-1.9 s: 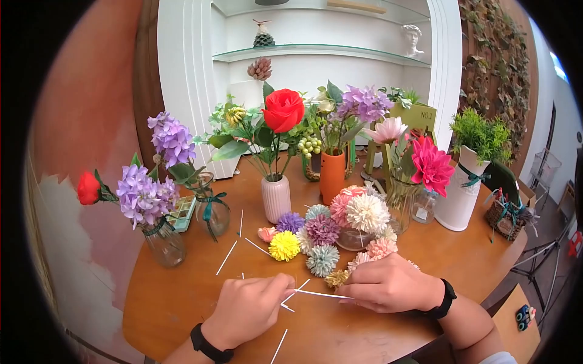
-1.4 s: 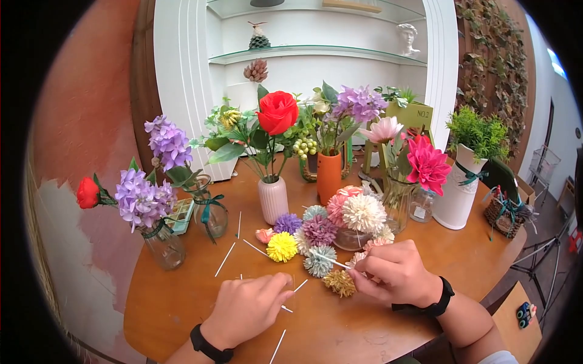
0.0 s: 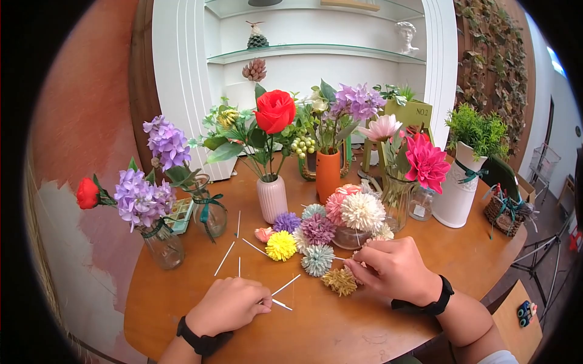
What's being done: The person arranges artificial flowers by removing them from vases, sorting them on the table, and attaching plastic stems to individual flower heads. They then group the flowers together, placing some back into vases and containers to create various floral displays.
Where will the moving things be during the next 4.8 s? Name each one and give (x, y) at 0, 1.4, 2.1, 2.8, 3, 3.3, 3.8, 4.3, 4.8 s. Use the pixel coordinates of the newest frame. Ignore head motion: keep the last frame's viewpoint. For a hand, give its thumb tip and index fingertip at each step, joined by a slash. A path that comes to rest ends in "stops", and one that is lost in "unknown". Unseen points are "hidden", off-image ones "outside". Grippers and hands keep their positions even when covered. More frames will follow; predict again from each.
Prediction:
pale blue pompom flower: (317, 260) (317, 260) (295, 273) (287, 277) (286, 284) (282, 287) (282, 288) (286, 293) (290, 295)
white plastic stem: (346, 260) (345, 251) (327, 273) (333, 261) (333, 261) (332, 262) (323, 285) (316, 300) (316, 300)
white plastic stem: (286, 285) (258, 271) hidden hidden hidden (261, 267) stops
left hand: (269, 310)/(264, 307) (243, 284)/(238, 277) (281, 302)/(298, 275) (278, 303)/(293, 280) (279, 303)/(285, 282) (285, 303)/(276, 284) (273, 296)/(274, 279) (283, 302)/(276, 288) (286, 304)/(276, 290)
right hand: (352, 262)/(370, 266) (357, 258)/(370, 261) (347, 274)/(354, 271) (351, 265)/(359, 260) (351, 265)/(360, 260) (352, 270)/(357, 267) (357, 284)/(349, 282) (356, 303)/(347, 298) (355, 304)/(344, 300)

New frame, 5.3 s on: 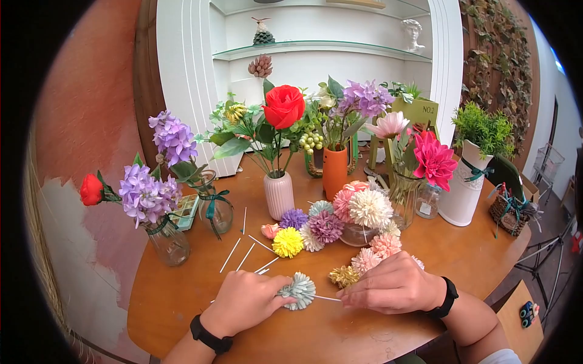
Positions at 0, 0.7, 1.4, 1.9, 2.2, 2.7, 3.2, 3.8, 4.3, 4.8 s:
pale blue pompom flower: (298, 290) (298, 281) (298, 272) (297, 270) (295, 271) (301, 276) (329, 316) (336, 301) (398, 204) (394, 211)
white plastic stem: (324, 298) (325, 298) (317, 294) (319, 296) (318, 294) (321, 297) (314, 347) (311, 324) hidden hidden
left hand: (294, 301)/(287, 285) (288, 291)/(291, 274) (283, 286)/(289, 270) (286, 283)/(287, 259) (288, 283)/(290, 260) (288, 286)/(293, 267) (301, 308)/(330, 308) (309, 307)/(321, 296) (289, 281)/(290, 266) (288, 280)/(291, 267)

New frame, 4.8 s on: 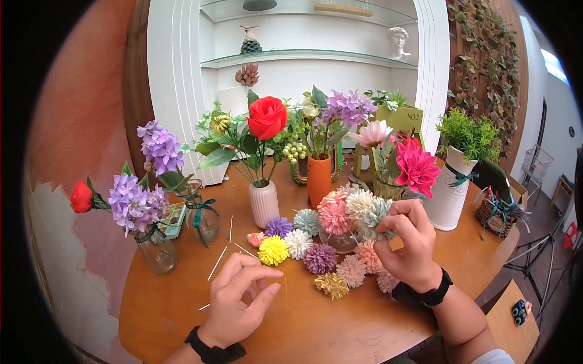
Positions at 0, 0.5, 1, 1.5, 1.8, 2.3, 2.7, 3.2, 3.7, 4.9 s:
pale blue pompom flower: (375, 218) (370, 214) (358, 216) (346, 224) (344, 222) (349, 223) stops
white plastic stem: hidden hidden hidden hidden hidden hidden hidden hidden (250, 274) (285, 291)
left hand: (273, 287)/(275, 275) (273, 288)/(275, 276) (273, 288)/(276, 277) (277, 286)/(278, 275) (275, 288)/(277, 277) (274, 289)/(276, 277) (273, 288)/(276, 277) (262, 280)/(266, 271) (242, 289)/(234, 285) (308, 321)/(307, 315)
right hand: (383, 235)/(384, 227) (382, 235)/(379, 228) (371, 233)/(367, 225) (364, 246)/(358, 234) (363, 248)/(355, 234) (359, 246)/(358, 204) (359, 250)/(356, 220) (349, 277)/(338, 259) (344, 298)/(335, 287) (338, 317)/(331, 313)

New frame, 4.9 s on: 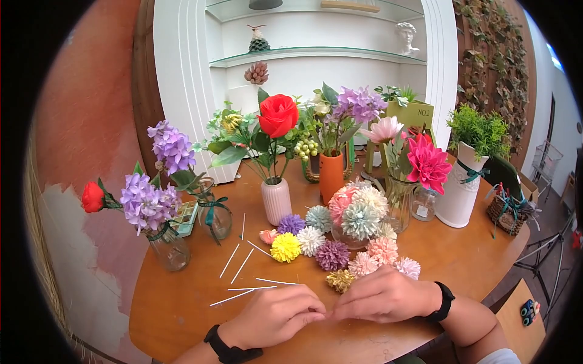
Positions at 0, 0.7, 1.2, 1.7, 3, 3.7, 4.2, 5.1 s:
mauve pompom flower: (332, 256) (332, 256) (308, 279) (300, 282) (293, 276) stops
white plastic stem: hidden (350, 244) (340, 262) (344, 268) (326, 285) (326, 285) (326, 285) (324, 301)
left hand: (319, 318)/(319, 312) (300, 293)/(298, 284) (300, 305)/(314, 274) (294, 299)/(301, 281) (294, 287)/(287, 265) (294, 287)/(285, 266) (294, 287)/(285, 268) (296, 288)/(291, 266)
right hand: (349, 314)/(342, 310) (366, 258)/(371, 254) (358, 266)/(361, 262) (361, 263)/(365, 258) (356, 292)/(365, 291) (356, 291)/(364, 290) (354, 292)/(365, 291) (351, 319)/(344, 303)

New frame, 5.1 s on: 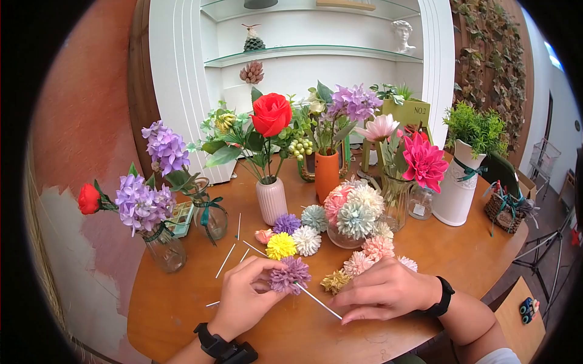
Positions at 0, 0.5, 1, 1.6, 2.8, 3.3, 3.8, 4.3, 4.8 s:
mauve pompom flower: (290, 276) (288, 275) (287, 270) (290, 274) (289, 273) (292, 271) (291, 270) (297, 272) (337, 290)
white plastic stem: (319, 301) (319, 298) (312, 291) (312, 293) (314, 291) (316, 291) (314, 290) (315, 309) (329, 325)
left hand: (291, 288)/(285, 266) (287, 288)/(287, 266) (282, 284)/(282, 262) (278, 287)/(283, 266) (277, 288)/(281, 267) (280, 286)/(284, 263) (279, 286)/(278, 261) (283, 287)/(285, 264) (306, 302)/(308, 281)
right hand: (346, 320)/(339, 303) (346, 316)/(332, 302) (348, 312)/(332, 309) (352, 308)/(331, 309) (351, 305)/(332, 305) (349, 312)/(334, 307) (347, 312)/(332, 307) (347, 309)/(334, 289) (349, 301)/(339, 280)

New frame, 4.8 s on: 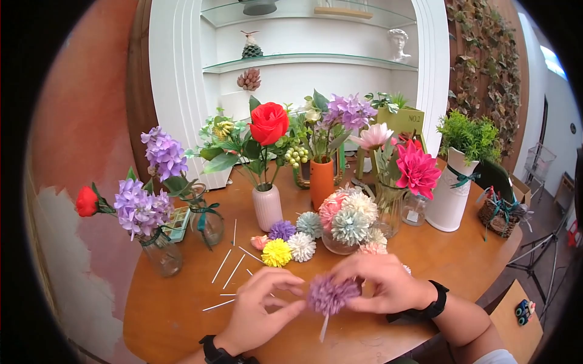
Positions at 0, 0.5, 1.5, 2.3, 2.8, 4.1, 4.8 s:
mauve pompom flower: (332, 294) (384, 227) (375, 205) (352, 208) stops
mustard pompom flower: (330, 288) (330, 288) (330, 288) (330, 288) (328, 289) (332, 301) (338, 297)
left hand: (302, 306)/(304, 285) (284, 290)/(278, 272) (282, 288)/(280, 273) (280, 288)/(279, 273) (260, 280)/(261, 272) (276, 310)/(272, 305) (277, 309)/(274, 305)
right hand: (344, 305)/(334, 285) (383, 243)/(390, 224) (384, 227)/(384, 208) (364, 243)/(362, 227) (345, 306)/(339, 295) (346, 309)/(347, 303) (333, 289)/(345, 260)

